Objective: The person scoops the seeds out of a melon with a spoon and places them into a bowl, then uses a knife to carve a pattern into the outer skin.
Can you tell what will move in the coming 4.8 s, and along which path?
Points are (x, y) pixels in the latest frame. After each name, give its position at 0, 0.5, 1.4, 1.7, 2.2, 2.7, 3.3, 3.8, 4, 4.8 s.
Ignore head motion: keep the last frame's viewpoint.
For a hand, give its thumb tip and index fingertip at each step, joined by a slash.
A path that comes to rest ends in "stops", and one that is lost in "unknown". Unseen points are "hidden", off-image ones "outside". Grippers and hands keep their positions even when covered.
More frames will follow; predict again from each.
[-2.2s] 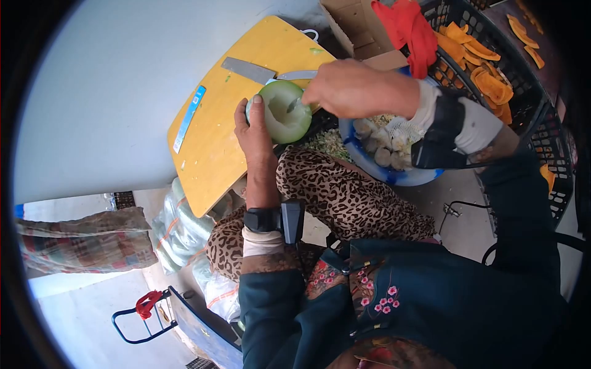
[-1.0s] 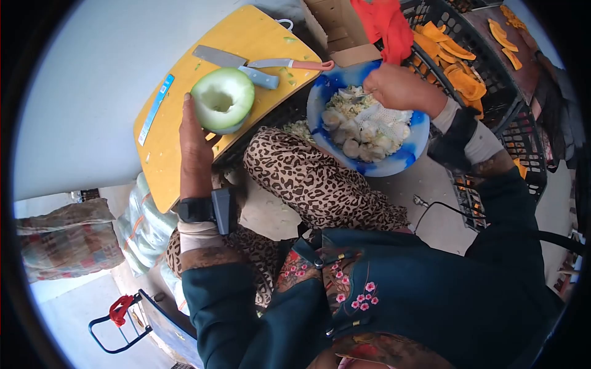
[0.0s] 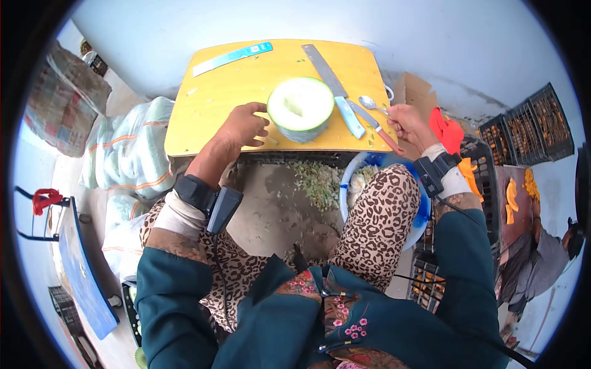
small knife with reddish-brown handle: (376, 126) (376, 126) (377, 126) (375, 127) (348, 108) (319, 137) (367, 48) (363, 97) (357, 102) (343, 115)
left hand: (268, 124)/(268, 112) (274, 140)/(266, 134) (301, 140)/(266, 88) (310, 137)/(265, 90) (302, 134)/(266, 99) (308, 129)/(264, 97) (302, 133)/(271, 110) (285, 136)/(269, 118) (283, 137)/(268, 120) (281, 138)/(272, 125)
right hand: (389, 111)/(388, 114) (391, 119)/(389, 115) (387, 135)/(395, 136) (388, 129)/(394, 138) (371, 125)/(366, 122) (339, 142)/(339, 141) (382, 83)/(375, 69) (378, 121)/(371, 114) (373, 123)/(367, 118) (361, 134)/(354, 126)

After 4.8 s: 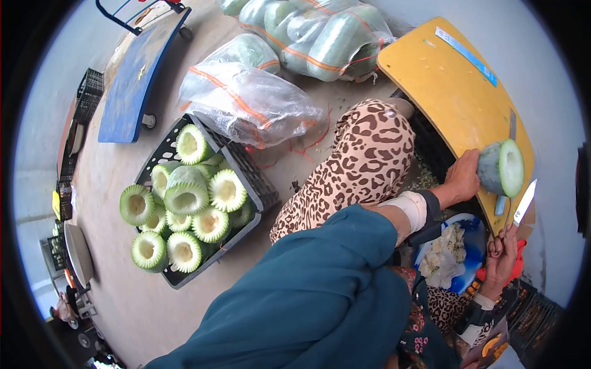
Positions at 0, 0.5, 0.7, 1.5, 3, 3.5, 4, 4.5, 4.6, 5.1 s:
small knife with reddish-brown handle: (517, 218) (509, 217) (507, 219) (500, 224) (505, 243) (506, 236) (504, 234) (504, 230) (506, 230) (508, 234)
left hand: (473, 175)/(476, 160) (472, 176)/(476, 161) (472, 176)/(476, 161) (475, 176)/(476, 161) (477, 178)/(476, 156) (482, 143)/(483, 116) (500, 203)/(513, 133) (501, 201)/(508, 135) (500, 201)/(510, 137) (504, 206)/(510, 142)
right hand: (507, 235)/(508, 224) (505, 232)/(500, 223) (503, 233)/(498, 223) (494, 236)/(490, 226) (492, 256)/(497, 245) (497, 250)/(506, 239) (488, 253)/(503, 241) (484, 253)/(503, 238) (486, 254)/(504, 239) (489, 256)/(506, 242)

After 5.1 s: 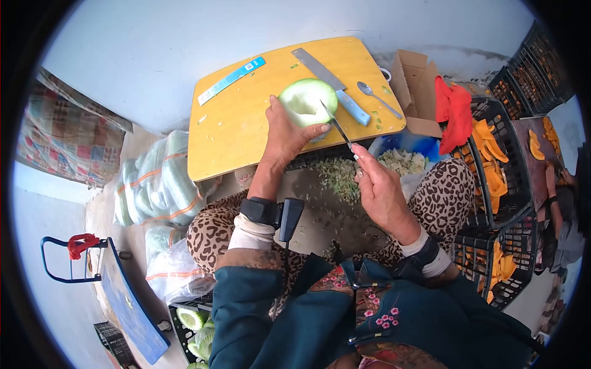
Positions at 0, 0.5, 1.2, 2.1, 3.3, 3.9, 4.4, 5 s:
small knife with reddish-brown handle: (347, 141) (347, 139) (339, 136) (333, 131) (336, 133) (338, 135) (358, 157) (350, 152)
right hand: (363, 173)/(356, 146) (367, 171)/(356, 142) (364, 167)/(349, 140) (358, 163)/(345, 134) (347, 154)/(349, 132) (350, 149)/(352, 144) (374, 179)/(368, 160) (360, 173)/(360, 149)

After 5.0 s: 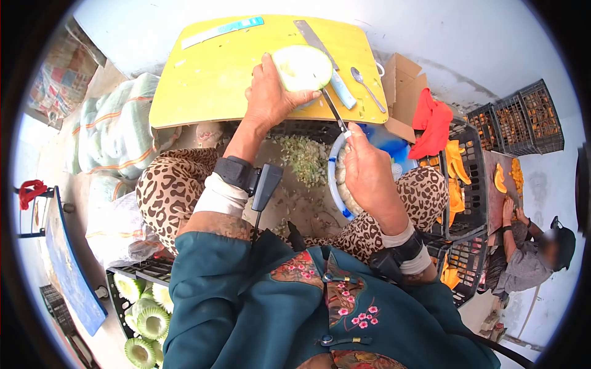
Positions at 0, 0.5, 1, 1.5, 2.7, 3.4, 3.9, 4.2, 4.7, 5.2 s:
small knife with reddish-brown handle: (342, 125) (338, 125) (337, 127) (339, 126) (358, 126) (340, 127) (344, 127) (341, 128) (362, 129) (344, 121)
left hand: (316, 97)/(266, 55) (317, 97)/(267, 55) (316, 98)/(271, 58) (316, 97)/(277, 60) stops
right hand: (348, 149)/(352, 125) (345, 151)/(349, 127) (339, 155)/(349, 123) (342, 155)/(350, 124) (358, 155)/(362, 132) (346, 153)/(349, 127) (351, 152)/(351, 127) (348, 152)/(352, 128) (367, 154)/(370, 134) (352, 144)/(351, 124)

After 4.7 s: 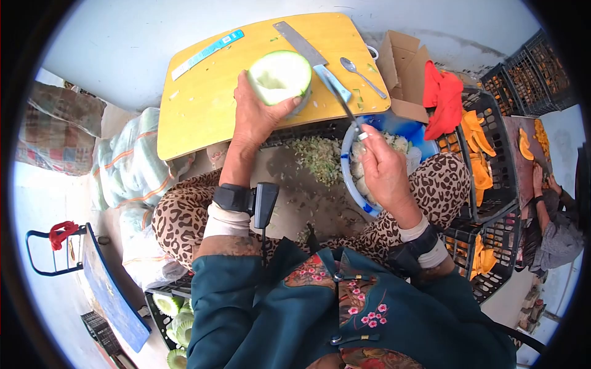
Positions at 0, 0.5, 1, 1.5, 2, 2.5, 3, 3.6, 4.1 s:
small knife with reddish-brown handle: (356, 124) (333, 120) (335, 124) (336, 125) (336, 124) (339, 125) (340, 125) (341, 130) (343, 129)
right hand: (365, 150)/(365, 128) (346, 144)/(342, 121) (350, 147)/(343, 122) (351, 149)/(344, 124) (350, 146)/(344, 127) (351, 147)/(347, 124) (353, 145)/(349, 123) (357, 154)/(349, 128) (357, 153)/(351, 128)

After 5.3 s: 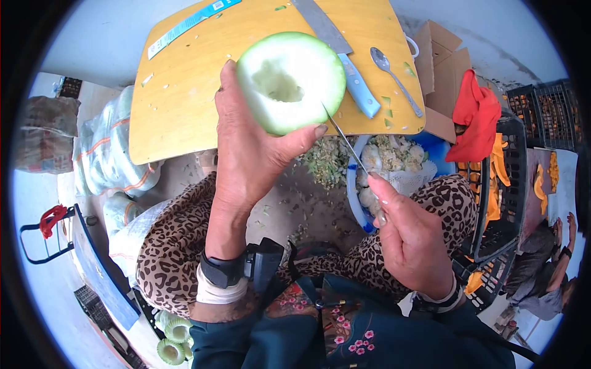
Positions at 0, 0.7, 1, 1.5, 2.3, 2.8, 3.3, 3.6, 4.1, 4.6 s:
hollowed green melon half: (291, 83) (280, 85) (280, 84) (281, 85) (287, 84) (287, 82) (285, 77) (288, 76) (281, 71) (274, 73)
small knife with reddish-brown handle: (364, 169) (368, 180) (353, 175) (354, 175) (354, 175) (358, 167) (347, 153) (339, 135) (356, 165) (374, 177)
left hand: (336, 127)/(268, 70) (323, 129)/(256, 72) (318, 126)/(251, 78) (313, 128)/(249, 71) (330, 129)/(261, 74) (326, 124)/(261, 73) (321, 118)/(259, 69) (326, 118)/(261, 68) (316, 111)/(252, 63) (316, 114)/(248, 65)
right hand: (384, 222)/(374, 177) (386, 234)/(378, 196) (368, 225)/(361, 183) (369, 225)/(362, 184) (372, 223)/(361, 185) (376, 218)/(367, 174) (369, 212)/(359, 166) (359, 194)/(349, 146) (369, 215)/(366, 174) (381, 207)/(375, 171)

